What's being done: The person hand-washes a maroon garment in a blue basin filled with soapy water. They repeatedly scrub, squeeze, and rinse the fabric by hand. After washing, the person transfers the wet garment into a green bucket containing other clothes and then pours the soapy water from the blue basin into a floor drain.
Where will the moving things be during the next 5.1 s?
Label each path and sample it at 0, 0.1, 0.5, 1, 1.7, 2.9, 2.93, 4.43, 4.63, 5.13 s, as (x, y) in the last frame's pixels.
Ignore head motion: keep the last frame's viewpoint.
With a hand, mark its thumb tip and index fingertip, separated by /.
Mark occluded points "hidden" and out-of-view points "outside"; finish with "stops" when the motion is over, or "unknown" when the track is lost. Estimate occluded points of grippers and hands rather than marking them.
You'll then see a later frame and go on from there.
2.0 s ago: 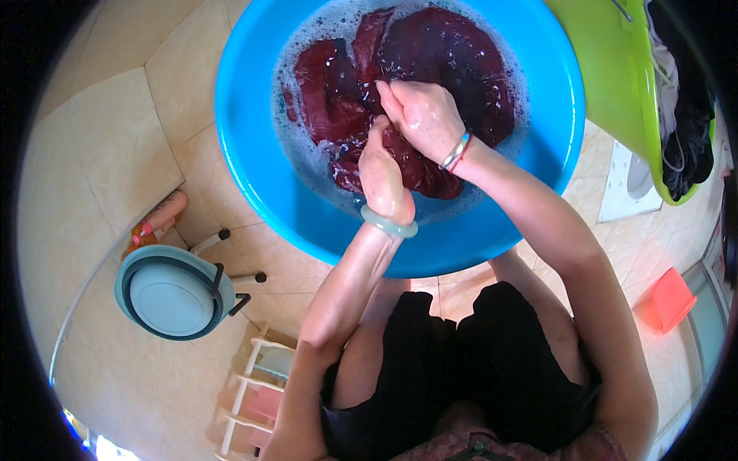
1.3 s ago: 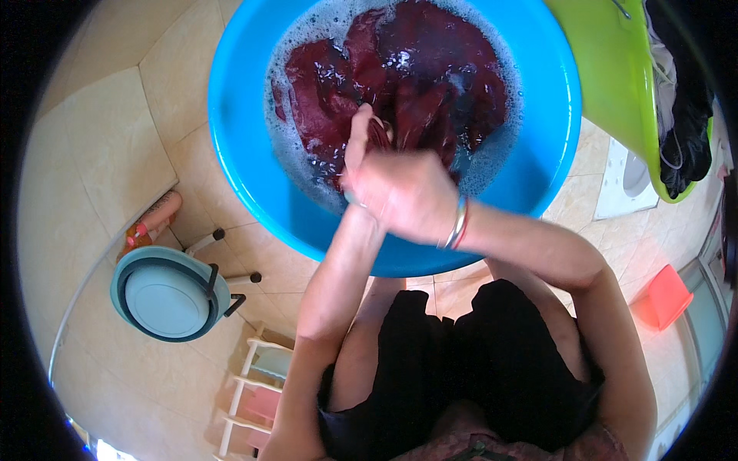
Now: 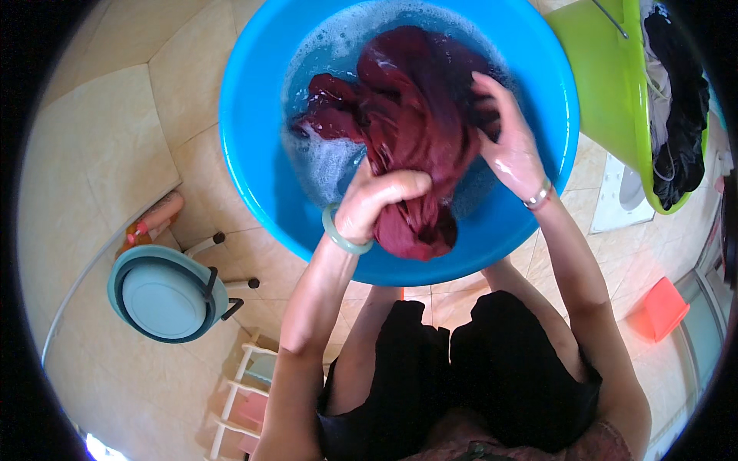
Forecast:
maroon garment: (406, 129) (424, 142) (434, 193) (382, 146) (368, 167) (403, 165) (401, 160) (422, 158) (400, 169) (404, 172)
left hand: (424, 180)/(428, 123) (449, 225)/(455, 148) (412, 295)/(446, 210) (356, 146)/(329, 126) (320, 100)/(364, 94) (369, 117)/(369, 105) (368, 116)/(363, 102) (337, 116)/(355, 100) (342, 116)/(361, 106) (351, 116)/(342, 100)
right hand: (477, 123)/(476, 79) (458, 112)/(458, 65) (450, 116)/(442, 90) (439, 82)/(452, 62) (355, 162)/(359, 139) (403, 82)/(413, 84) (406, 78)/(417, 76) (335, 173)/(348, 166) (380, 104)/(389, 105) (407, 109)/(415, 84)

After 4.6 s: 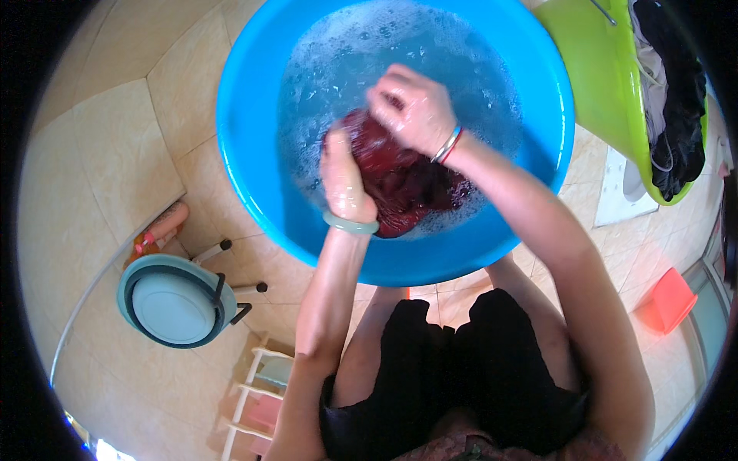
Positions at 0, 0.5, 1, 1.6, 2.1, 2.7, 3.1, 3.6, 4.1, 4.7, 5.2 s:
maroon garment: (394, 173) (401, 174) (390, 158) (397, 178) (398, 149) (393, 143) (396, 146) (395, 137) (400, 135) (415, 149) (396, 129)
left hand: (333, 124)/(353, 112) (344, 122)/(336, 107) (338, 119)/(357, 93) (326, 135)/(345, 115) (382, 132)/(337, 97) (338, 111)/(361, 94) (338, 130)/(352, 104) (369, 149)/(348, 107) (364, 148)/(349, 103) (393, 124)/(374, 74) (388, 121)/(349, 67)
right hand: (369, 109)/(379, 110) (400, 112)/(407, 86) (341, 245)/(333, 240) (333, 154)/(350, 149) (397, 94)/(410, 50) (346, 222)/(349, 212) (316, 230)/(324, 216) (442, 50)/(450, 52) (421, 132)/(383, 88) (419, 93)/(411, 62) (393, 106)/(387, 68)

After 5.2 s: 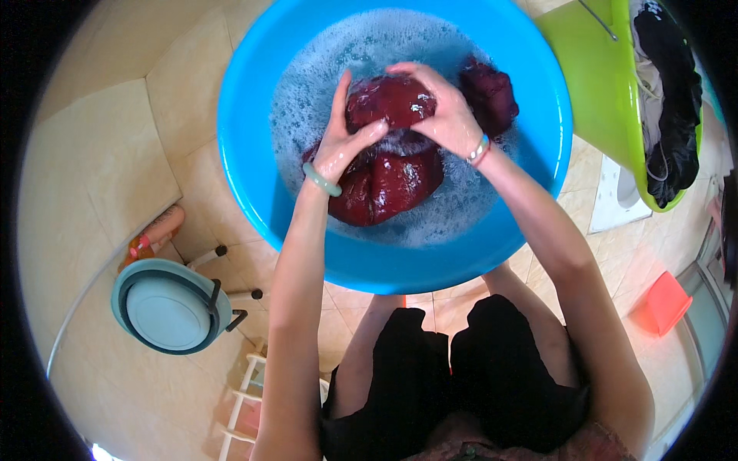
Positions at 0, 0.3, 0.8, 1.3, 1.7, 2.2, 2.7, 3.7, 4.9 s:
maroon garment: (394, 138) (392, 167) (320, 185) (396, 161) (411, 179) (390, 190) (416, 189) (407, 189) (396, 214)
left hand: (387, 130)/(348, 75) (388, 246)/(288, 104) (299, 207)/(305, 151) (343, 172)/(452, 143) (442, 208)/(450, 175) (449, 195)/(433, 166) (407, 244)/(462, 215) (456, 206)/(437, 170) (396, 178)/(443, 182)
right hand: (392, 116)/(387, 77) (379, 225)/(373, 138) (308, 311)/(282, 138) (461, 60)/(346, 55) (380, 133)/(372, 108) (364, 132)/(365, 120) (474, 104)/(348, 75) (408, 108)/(402, 143) (444, 101)/(420, 76)

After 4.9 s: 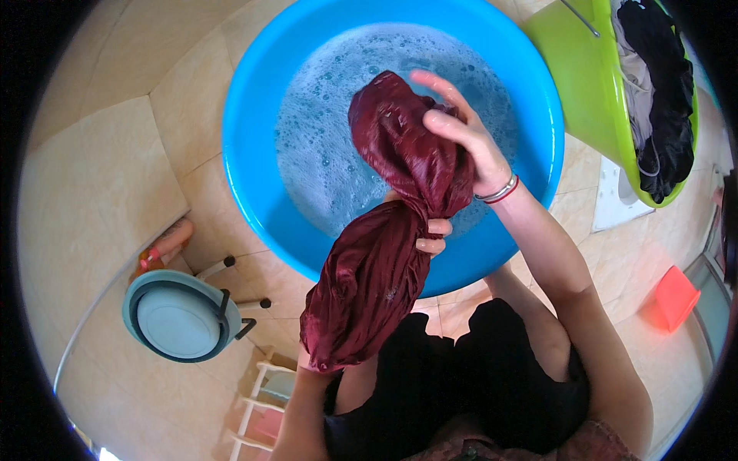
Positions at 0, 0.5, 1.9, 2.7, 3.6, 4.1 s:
maroon garment: (398, 219) (414, 236) (401, 265) (414, 246) hidden (692, 126)
left hand: (398, 185)/(442, 188) (427, 188)/(407, 144) (422, 174)/(430, 171) (386, 172)/(404, 162) unknown
right hand: (440, 111)/(418, 87) (413, 135)/(410, 104) (407, 118)/(417, 151) (396, 145)/(397, 118) unknown

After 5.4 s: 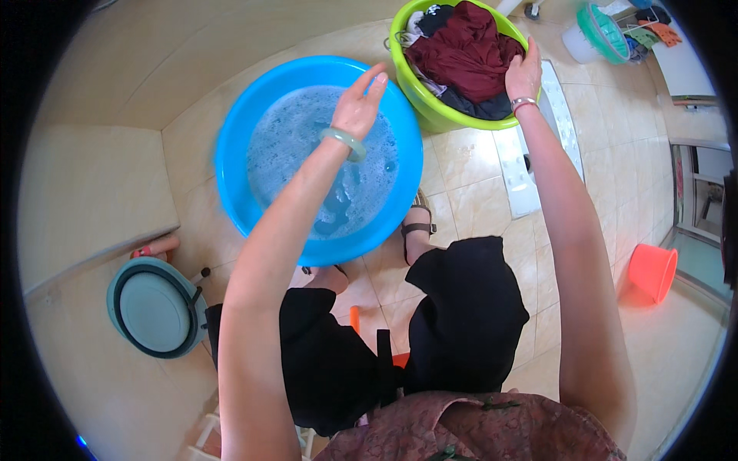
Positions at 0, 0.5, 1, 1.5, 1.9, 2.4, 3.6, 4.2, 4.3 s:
large blue plastic basin: (319, 161) (319, 161) (319, 161) (318, 162) (335, 178) (384, 218) (456, 226) (496, 212) (493, 211)
left hand: (389, 76)/(388, 68) (386, 118)/(395, 105) (324, 205)/(340, 190) (315, 222)/(326, 214) (306, 217)/(315, 209) (328, 214)/(327, 209) (367, 251)/(350, 257) (425, 249)/(419, 254) (427, 248)/(421, 252)
right hand: (516, 51)/(527, 36) (454, 62)/(458, 51) (421, 180)/(412, 179) (396, 199)/(389, 203) (408, 214)/(407, 218) (470, 231)/(468, 244) (530, 223)/(527, 231) (525, 262)/(519, 273) (522, 263)/(516, 274)

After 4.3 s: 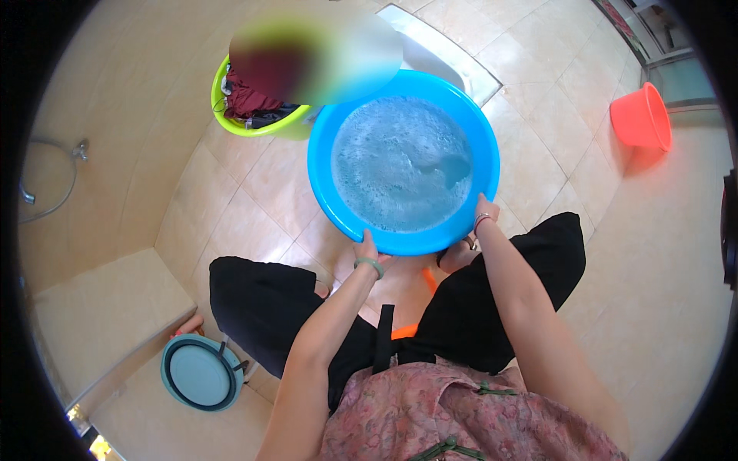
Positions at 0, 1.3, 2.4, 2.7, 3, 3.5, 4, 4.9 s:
large blue plastic basin: (404, 163) (425, 144) (430, 136) (429, 135) (430, 136) (430, 136) (432, 135) (433, 130)
left hand: (366, 226)/(372, 233) (385, 220)/(404, 203) (396, 191)/(409, 186) (392, 186)/(406, 181) (392, 188)/(408, 184) (391, 188)/(404, 184) (396, 180)/(407, 177) (403, 171)/(411, 165)
right hand: (479, 191)/(484, 205) (454, 207)/(446, 207) (462, 185)/(454, 186) (462, 182)/(453, 186) (460, 185)/(452, 188) (462, 180)/(454, 182) (466, 174)/(457, 177) (474, 161)/(464, 163)

